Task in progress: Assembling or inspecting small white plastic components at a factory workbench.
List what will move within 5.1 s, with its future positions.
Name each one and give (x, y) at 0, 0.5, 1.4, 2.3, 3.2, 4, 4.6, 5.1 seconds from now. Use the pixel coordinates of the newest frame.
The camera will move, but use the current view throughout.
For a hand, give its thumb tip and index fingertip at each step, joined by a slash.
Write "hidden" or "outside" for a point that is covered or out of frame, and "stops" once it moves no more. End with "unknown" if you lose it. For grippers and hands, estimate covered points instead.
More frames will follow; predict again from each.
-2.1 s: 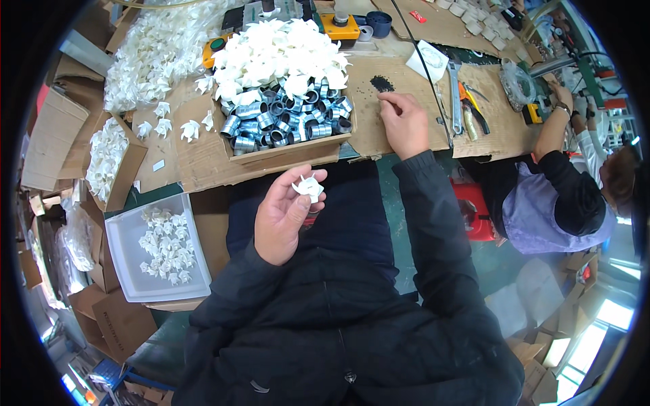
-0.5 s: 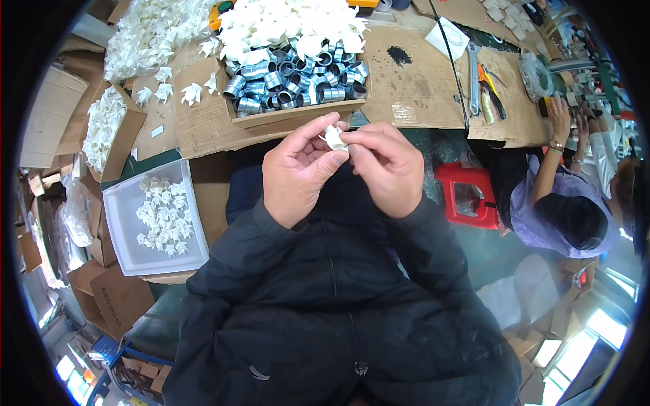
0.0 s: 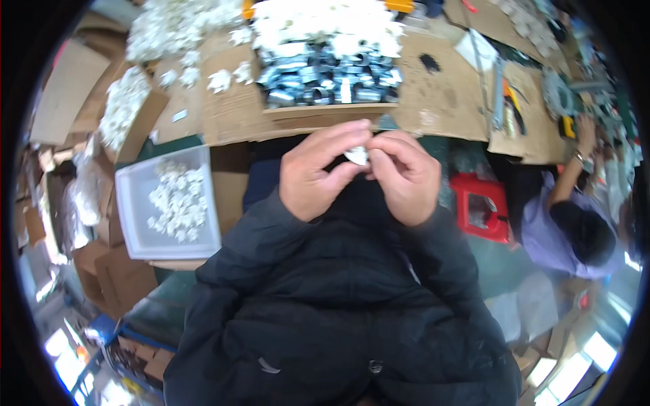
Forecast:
white plastic component: (356, 155) (197, 174) hidden hidden hidden hidden hidden hidden
white plastic component: (218, 81) (218, 81) (229, 76) (286, 138) (373, 138) (371, 141) (371, 131) (375, 133)
left hand: (363, 166)/(364, 130) (201, 182)/(189, 173) (232, 83)/(225, 62) (281, 150)/(278, 119) (366, 147)/(366, 111) (366, 153)/(365, 118) (364, 141)/(363, 107) (370, 144)/(369, 112)
right hand: (376, 155)/(367, 144) (379, 155)/(368, 145) (394, 160)/(387, 150) (424, 81)/(422, 77) (433, 99)/(429, 92) (425, 89)/(423, 83) (433, 90)/(425, 85) (427, 91)/(424, 86)

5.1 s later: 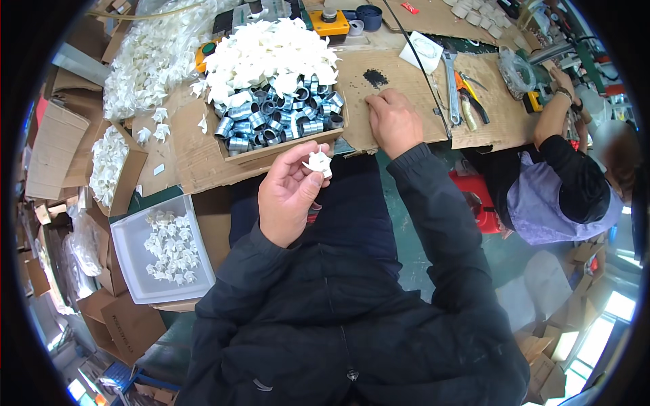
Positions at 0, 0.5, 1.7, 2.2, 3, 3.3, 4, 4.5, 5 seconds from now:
white plastic component: (319, 162) (318, 157) (323, 158) (320, 157) (309, 185) (225, 216) hidden hidden hidden
white plastic component: (202, 124) (202, 124) (202, 124) (202, 124) (202, 124) (202, 124) (202, 124) (201, 132) (197, 142)
left hand: (318, 173)/(313, 143) (317, 167)/(313, 137) (327, 170)/(317, 138) (326, 171)/(317, 140) (307, 191)/(308, 169) (229, 222)/(217, 206) (184, 162)/(173, 146) (208, 136)/(202, 120) (202, 140)/(197, 127)
right hand: (374, 105)/(371, 102) (378, 107)/(369, 102) (342, 157)/(330, 153) (338, 166)/(330, 154) (326, 178)/(315, 171) (339, 182)/(326, 176) (342, 184)/(331, 177) (435, 112)/(431, 103) (436, 60)/(432, 55)

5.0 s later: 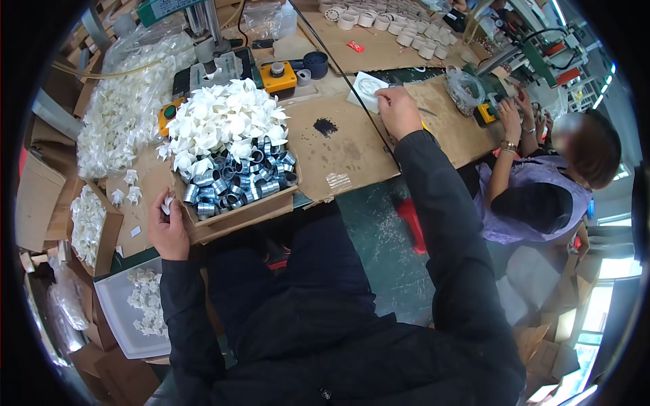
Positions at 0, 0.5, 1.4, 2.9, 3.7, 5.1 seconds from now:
white plastic component: (168, 205) (161, 208) (207, 254) (269, 234) (266, 235) hidden
left hand: (172, 202)/(166, 189) (168, 206)/(161, 194) (208, 263)/(193, 236) (278, 244)/(263, 210) (282, 245)/(267, 214) (141, 200)/(130, 188)
right hand: (382, 96)/(377, 92) (392, 106)/(389, 101) (326, 139)/(323, 134) (291, 225)/(278, 223) (291, 235)/(279, 231) (292, 248)/(282, 243)

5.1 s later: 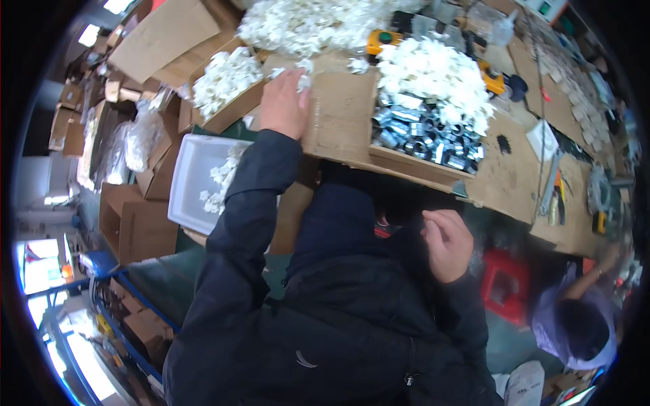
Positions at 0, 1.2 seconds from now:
white plastic component: (303, 82) (323, 121)
left hand: (304, 91)/(299, 74) (318, 119)/(320, 105)
right hand: (430, 222)/(426, 213) (487, 157)/(485, 151)

